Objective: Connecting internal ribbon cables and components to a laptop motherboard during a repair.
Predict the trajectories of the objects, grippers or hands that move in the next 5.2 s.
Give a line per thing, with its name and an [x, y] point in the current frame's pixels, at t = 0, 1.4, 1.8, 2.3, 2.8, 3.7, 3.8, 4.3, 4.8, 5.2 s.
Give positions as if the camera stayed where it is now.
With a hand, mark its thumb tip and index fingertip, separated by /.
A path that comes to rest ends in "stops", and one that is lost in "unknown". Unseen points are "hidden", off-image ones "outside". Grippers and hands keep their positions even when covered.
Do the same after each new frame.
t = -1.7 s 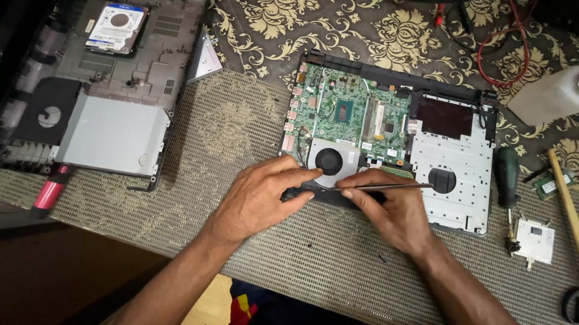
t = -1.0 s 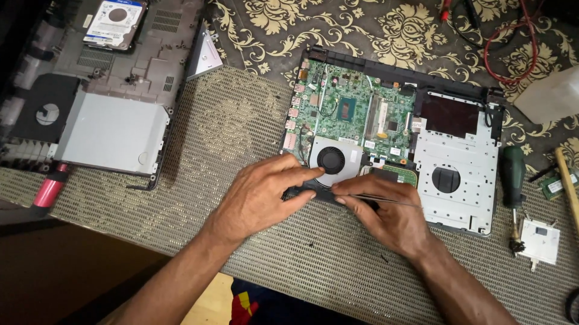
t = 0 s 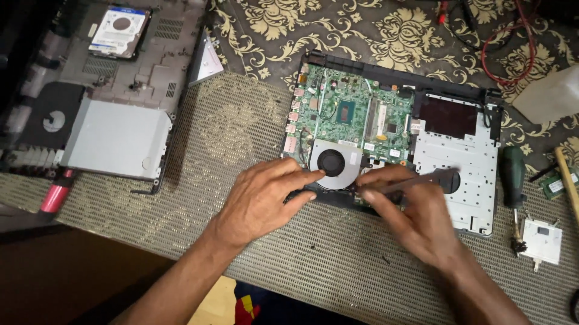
metal tweezers: [405, 184] [385, 252] stops
green-handled screwdriver: [513, 193] [517, 112] [472, 120] [464, 123] [457, 152] [468, 125] [457, 129] [436, 125] [436, 126] [445, 125]
left hand: [312, 196]/[318, 181] [387, 153]/[388, 127] [374, 156]/[374, 145] [376, 155]/[376, 138] [366, 141]/[365, 130] [336, 117]/[348, 112] [344, 123]/[354, 117] [348, 125]/[350, 112] [347, 126]/[350, 111] [352, 123]/[357, 109]
right hand: [364, 197]/[359, 184] [565, 108]/outside [494, 125]/[568, 68] [477, 123]/[556, 80] [455, 155]/[573, 156] [490, 119]/outside [471, 124]/[560, 110] [451, 123]/[515, 110] [449, 123]/[515, 111] [459, 121]/[533, 111]

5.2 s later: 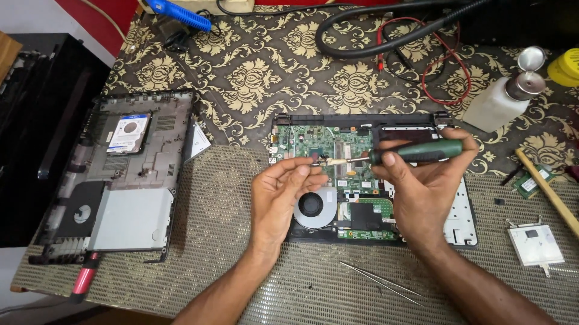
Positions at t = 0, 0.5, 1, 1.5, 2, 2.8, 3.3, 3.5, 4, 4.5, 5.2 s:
green-handled screwdriver: [389, 156] [382, 155] [403, 139] [325, 188] [286, 204] [281, 224] [274, 228] [276, 230] [274, 235] [276, 235] [379, 175]
left hand: [307, 172]/[311, 159] [324, 183]/[312, 152] [269, 233]/[259, 193] [279, 247]/[265, 198] [277, 248]/[263, 200] [290, 234]/[281, 223] [285, 238]/[285, 225] [275, 239]/[274, 210] [276, 248]/[264, 205] stops
right hand: [389, 154]/[441, 137] [387, 154]/[421, 133] [393, 129]/[451, 89] [319, 204]/[344, 150] [282, 220]/[289, 172] [264, 251]/[286, 209] [281, 238]/[253, 209] [271, 264]/[254, 212] [274, 258]/[253, 217] [270, 255]/[255, 221] [370, 171]/[412, 122]

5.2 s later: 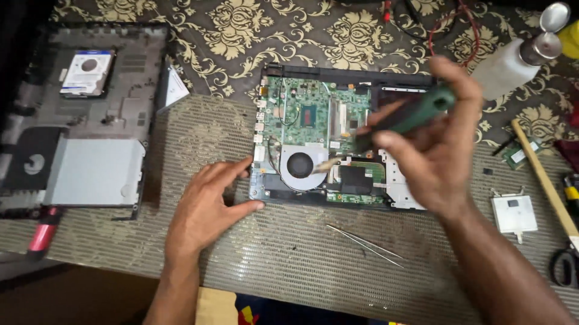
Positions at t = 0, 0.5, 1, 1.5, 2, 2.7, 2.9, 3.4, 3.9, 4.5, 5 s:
green-handled screwdriver: [385, 131] [386, 157] [377, 160] [379, 157] [374, 163] [342, 181] [336, 185] [435, 147] [459, 165] stops
right hand: [375, 127]/[433, 68] [382, 161]/[422, 122] [372, 168]/[409, 125] [374, 165]/[414, 123] [365, 177]/[405, 126] [355, 187]/[336, 167] [335, 198]/[328, 173] [423, 147]/[479, 104] [451, 166]/[501, 129] [454, 168]/[502, 134] [454, 168]/[502, 136]

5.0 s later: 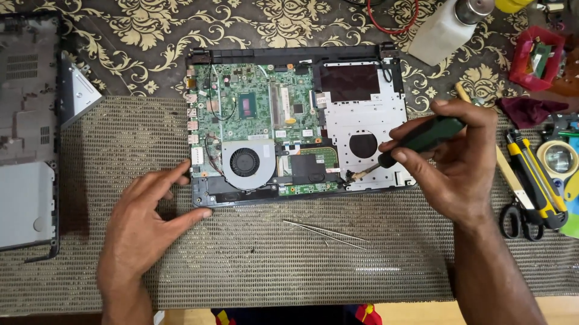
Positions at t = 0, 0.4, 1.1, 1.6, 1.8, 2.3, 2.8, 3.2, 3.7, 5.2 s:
metal tweezers: [324, 232] [324, 232] [324, 232] [324, 232] [324, 232] [324, 232] [324, 232] [324, 232] [324, 232] [379, 186]
green-handled screwdriver: [403, 149] [384, 185] [364, 109] [309, 142] [303, 144] [286, 161] [273, 177] [266, 170] [377, 130] [449, 139]
left hand: [206, 220]/[186, 162] [206, 219]/[185, 161] [209, 216]/[188, 161] [211, 214]/[190, 161] [210, 216]/[189, 162] [210, 217]/[187, 163] [209, 215]/[188, 162] [211, 215]/[189, 162] [211, 215]/[189, 162] [186, 132]/[186, 129]
right hand: [397, 150]/[439, 110] [414, 210]/[396, 182] [378, 100]/[418, 56] [316, 140]/[337, 94] [313, 142]/[329, 99] [314, 174]/[306, 114] [299, 196]/[292, 160] [285, 178]/[272, 147] [370, 131]/[384, 60] [364, 218]/[361, 206]

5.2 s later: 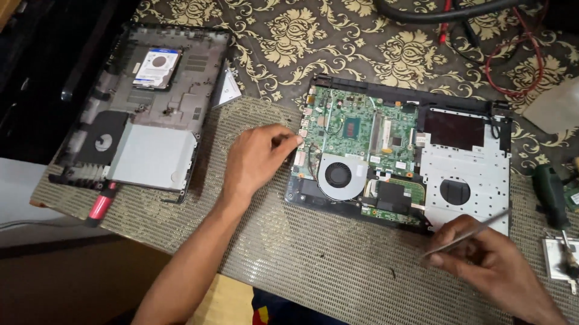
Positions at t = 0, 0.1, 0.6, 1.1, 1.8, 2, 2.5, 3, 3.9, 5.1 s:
metal tweezers: [469, 234] [480, 239] [464, 156] [372, 120] [350, 125] [351, 126] [355, 134] [354, 135] [350, 129] [341, 121]
left hand: [299, 139]/[295, 136] [298, 140]/[293, 141] [286, 155]/[284, 130] [293, 172]/[292, 146] [297, 171]/[308, 153] stops
right hand: [439, 263]/[437, 250] [442, 254]/[438, 248] [442, 177]/[434, 165] [351, 140]/[348, 132] [339, 145]/[337, 137] [339, 146]/[339, 139] [345, 157]/[343, 152] [343, 157]/[339, 152] [336, 151]/[334, 149] [327, 144]/[325, 142]

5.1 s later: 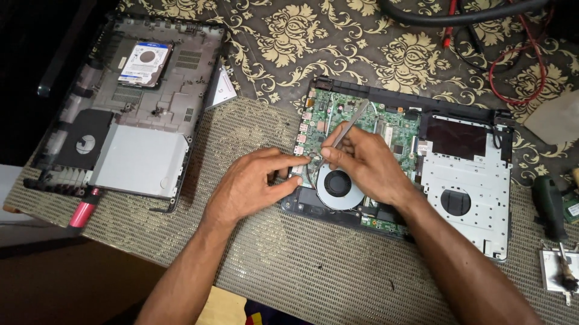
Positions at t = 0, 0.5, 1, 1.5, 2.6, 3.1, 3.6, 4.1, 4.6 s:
metal tweezers: [345, 132] [349, 133] [350, 132] [349, 132] [342, 132] [352, 130] [405, 110] [548, 154] [538, 164]
left hand: [295, 183]/[303, 163] [311, 185]/[306, 165] [307, 184]/[306, 163] [307, 184]/[305, 163] [313, 187]/[307, 185] [307, 186]/[308, 183] [310, 175]/[306, 161] [267, 135]/[272, 126] [301, 124]/[302, 109]
right hand: [328, 153]/[325, 151] [330, 154]/[328, 151] [335, 154]/[331, 151] [334, 155]/[330, 151] [324, 150]/[324, 146] [333, 144]/[331, 140] [388, 119]/[385, 116] [528, 162]/[498, 169] [520, 174]/[546, 162]

